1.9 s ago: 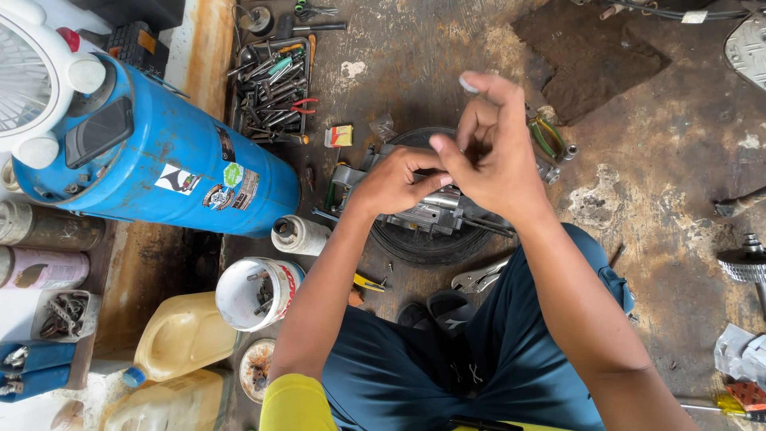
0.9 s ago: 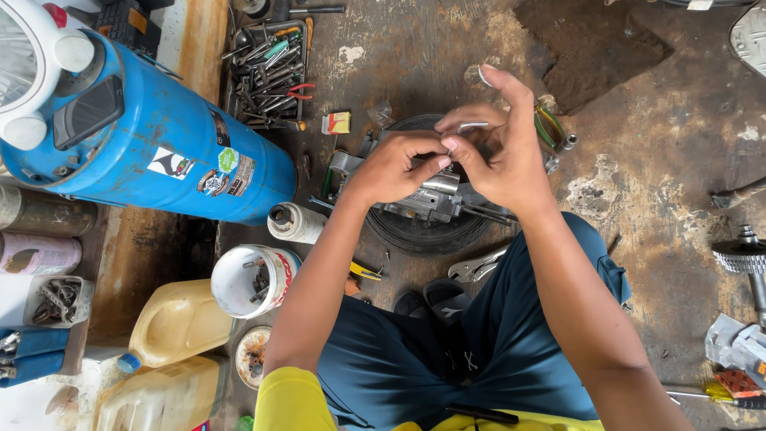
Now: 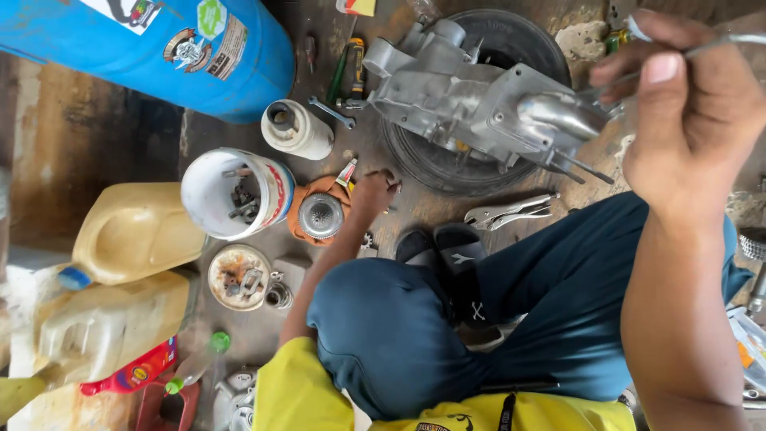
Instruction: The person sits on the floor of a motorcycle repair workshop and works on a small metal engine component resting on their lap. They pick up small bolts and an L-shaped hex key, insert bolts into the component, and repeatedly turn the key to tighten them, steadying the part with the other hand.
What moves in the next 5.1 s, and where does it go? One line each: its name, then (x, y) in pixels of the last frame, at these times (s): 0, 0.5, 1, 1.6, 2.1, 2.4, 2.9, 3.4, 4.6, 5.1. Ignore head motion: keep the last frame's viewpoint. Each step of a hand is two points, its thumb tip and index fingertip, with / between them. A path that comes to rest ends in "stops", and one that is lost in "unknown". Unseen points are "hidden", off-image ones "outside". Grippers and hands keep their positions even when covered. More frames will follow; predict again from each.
L-shaped hex key: (670, 60) (696, 58) (685, 67) (736, 98) (694, 105) (661, 99) (641, 109) (641, 112) (619, 102) (618, 113)
grey metal engine casing: (485, 105) (485, 105) (485, 105) (485, 105) (491, 105) (489, 106) (489, 106) (488, 110) (492, 132) (491, 130)
left hand: (396, 187)/(389, 180) (385, 165)/(383, 161) (516, 151)/(532, 147) (550, 153)/(549, 143) (532, 156)/(527, 142) (528, 149)/(530, 138) (526, 148)/(529, 144) (527, 149)/(529, 144) (537, 152)/(557, 123) (552, 158)/(557, 138)
right hand: (655, 59)/(651, 18) (655, 59)/(645, 23) (656, 83)/(625, 42) (702, 113)/(656, 74) (665, 120)/(633, 83) (633, 126)/(604, 88) (623, 136)/(588, 103) (620, 135)/(587, 105) (593, 131)/(585, 111) (585, 131)/(591, 121)

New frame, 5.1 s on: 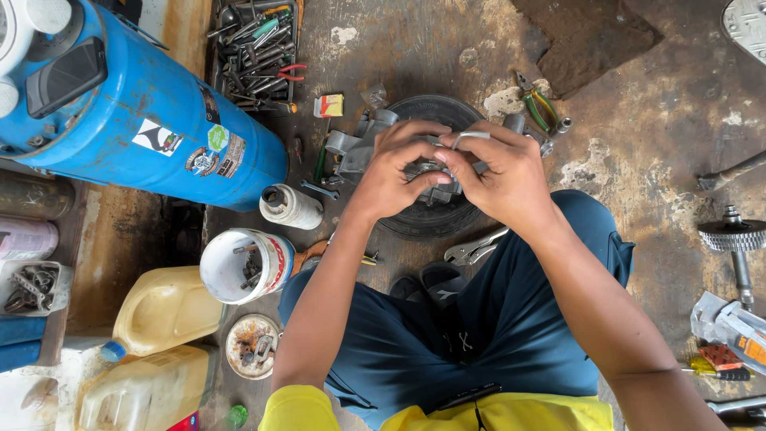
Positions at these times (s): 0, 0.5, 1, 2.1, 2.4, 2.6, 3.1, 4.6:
L-shaped hex key: (461, 138) (452, 153) (466, 140) (460, 141) (455, 150) (462, 144) (464, 152) (455, 140)
grey metal engine casing: (421, 170) (419, 170) (424, 174) (425, 176) (426, 177) (431, 180) stops
left hand: (452, 178)/(448, 163) (454, 177)/(447, 165) (449, 170)/(444, 172) (447, 177)/(448, 169) (451, 161)/(448, 162) (444, 162)/(452, 164) (451, 163)/(451, 165) (455, 165)/(452, 169)
right hand: (446, 151)/(447, 145) (444, 152)/(436, 148) (462, 152)/(446, 105) (444, 161)/(448, 95) (447, 164)/(445, 120) (450, 164)/(436, 123) (449, 159)/(428, 143) (444, 164)/(432, 148)

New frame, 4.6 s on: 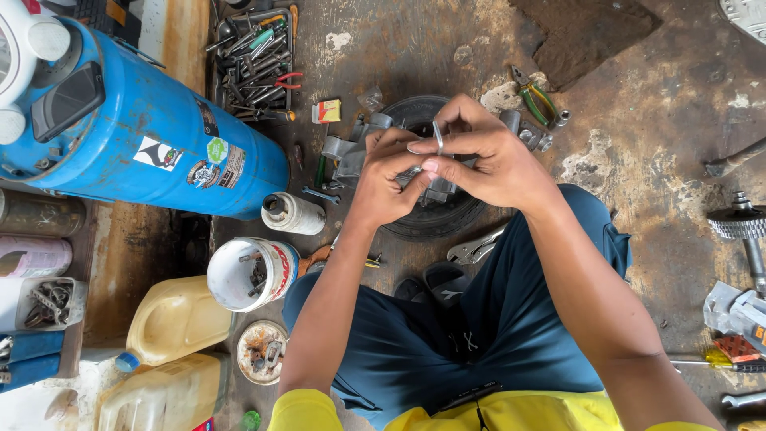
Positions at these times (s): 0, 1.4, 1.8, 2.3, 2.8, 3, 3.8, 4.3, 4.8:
L-shaped hex key: (438, 140) (429, 146) (436, 137) (456, 136) (387, 161) (398, 155) (409, 65) (406, 82) (439, 75)
grey metal engine casing: (429, 180) (423, 180) (418, 181) (373, 143) stops
left hand: (441, 164)/(438, 168) (445, 168)/(439, 171) (436, 161)/(433, 171) (337, 165)/(335, 173) (374, 234)/(369, 233) (381, 242)/(368, 239) (318, 154)/(319, 144) (421, 156)/(439, 132) (369, 135)/(365, 127)
right hand: (429, 164)/(415, 149) (428, 166)/(421, 153) (427, 164)/(420, 154) (446, 147)/(441, 131) (381, 166)/(373, 153) (393, 159)/(388, 146) (405, 64)/(397, 63) (406, 84)/(395, 65) (451, 56)/(426, 43)

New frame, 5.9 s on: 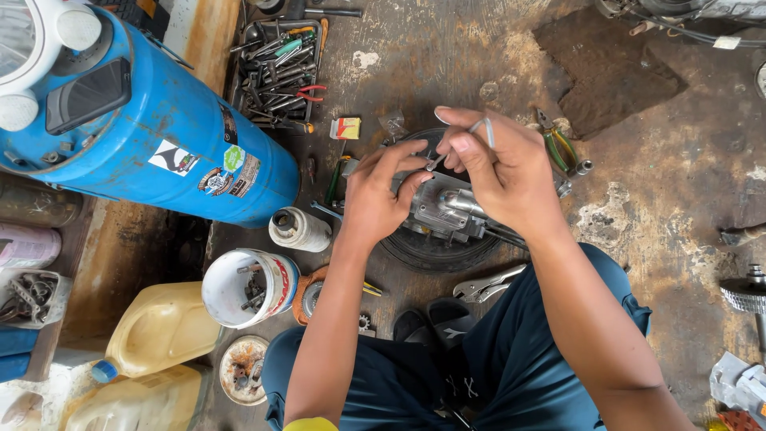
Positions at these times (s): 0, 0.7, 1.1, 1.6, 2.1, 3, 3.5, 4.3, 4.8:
L-shaped hex key: (464, 135) (442, 141) (449, 131) (453, 133) (454, 126) (443, 144) (451, 132) (456, 144) (450, 145)
left hand: (427, 171)/(424, 142) (431, 174)/(436, 154) (440, 174)/(435, 161) (442, 170)/(439, 165) (437, 165)/(444, 167) (439, 229)/(424, 148) (434, 171)/(441, 153) (435, 171)/(442, 166) (442, 173)/(449, 167)
right hand: (463, 134)/(441, 115) (442, 132)/(427, 119) (433, 146)/(429, 142) (432, 156)/(432, 149) (436, 145)/(434, 141) (433, 149)/(431, 145) (433, 149)/(433, 144) (438, 149)/(478, 143) (447, 127)/(458, 141)

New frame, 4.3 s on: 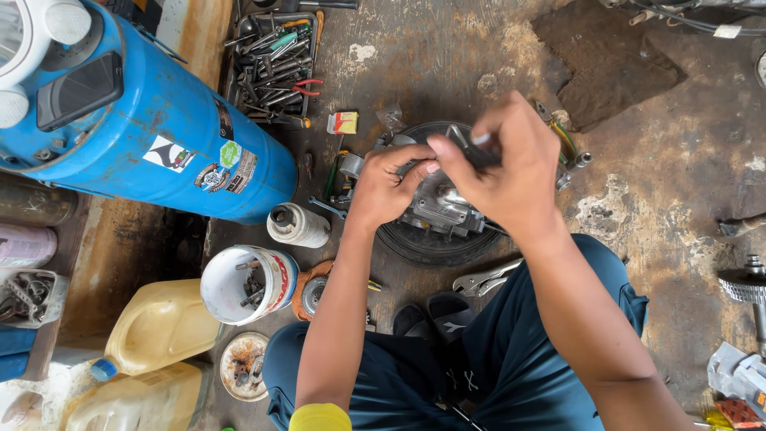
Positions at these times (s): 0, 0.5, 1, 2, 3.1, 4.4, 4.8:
L-shaped hex key: (455, 135) (449, 137) (449, 133) (437, 135) (455, 128) (451, 143) (447, 151)
left hand: (434, 164)/(441, 158) (441, 166)/(449, 159) (445, 166)/(442, 154) (447, 209)/(434, 191) (443, 158)/(438, 151) (444, 154)/(449, 153) (441, 166)/(446, 155)
right hand: (437, 140)/(478, 135) (446, 119)/(458, 132) (432, 149)/(440, 145) (432, 145)/(428, 143) (431, 150)/(447, 147) (461, 137)/(447, 117) (449, 110)/(456, 67)

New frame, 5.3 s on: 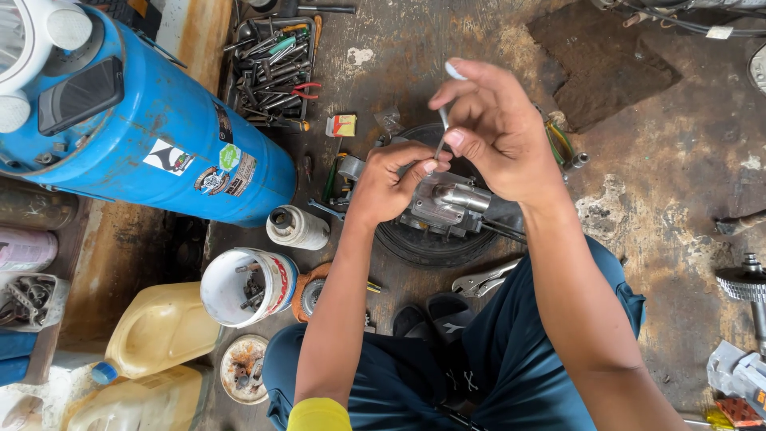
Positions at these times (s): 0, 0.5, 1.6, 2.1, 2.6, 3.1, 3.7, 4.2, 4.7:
L-shaped hex key: (443, 134) (445, 144) (443, 156) (447, 141) (447, 141) (449, 143) (440, 136) (460, 134) (452, 144)
left hand: (438, 166)/(443, 163) (439, 168)/(448, 163) (439, 169)/(447, 166) (433, 169)/(446, 160) (434, 168)/(447, 167) (439, 168)/(453, 171) stops
right hand: (444, 140)/(457, 64) (457, 142)/(473, 61) (436, 141)/(410, 108) (462, 137)/(469, 107) (437, 156)/(454, 122) (469, 155)/(442, 134) (441, 142)/(421, 101) (446, 147)/(461, 119) (476, 150)/(447, 113)

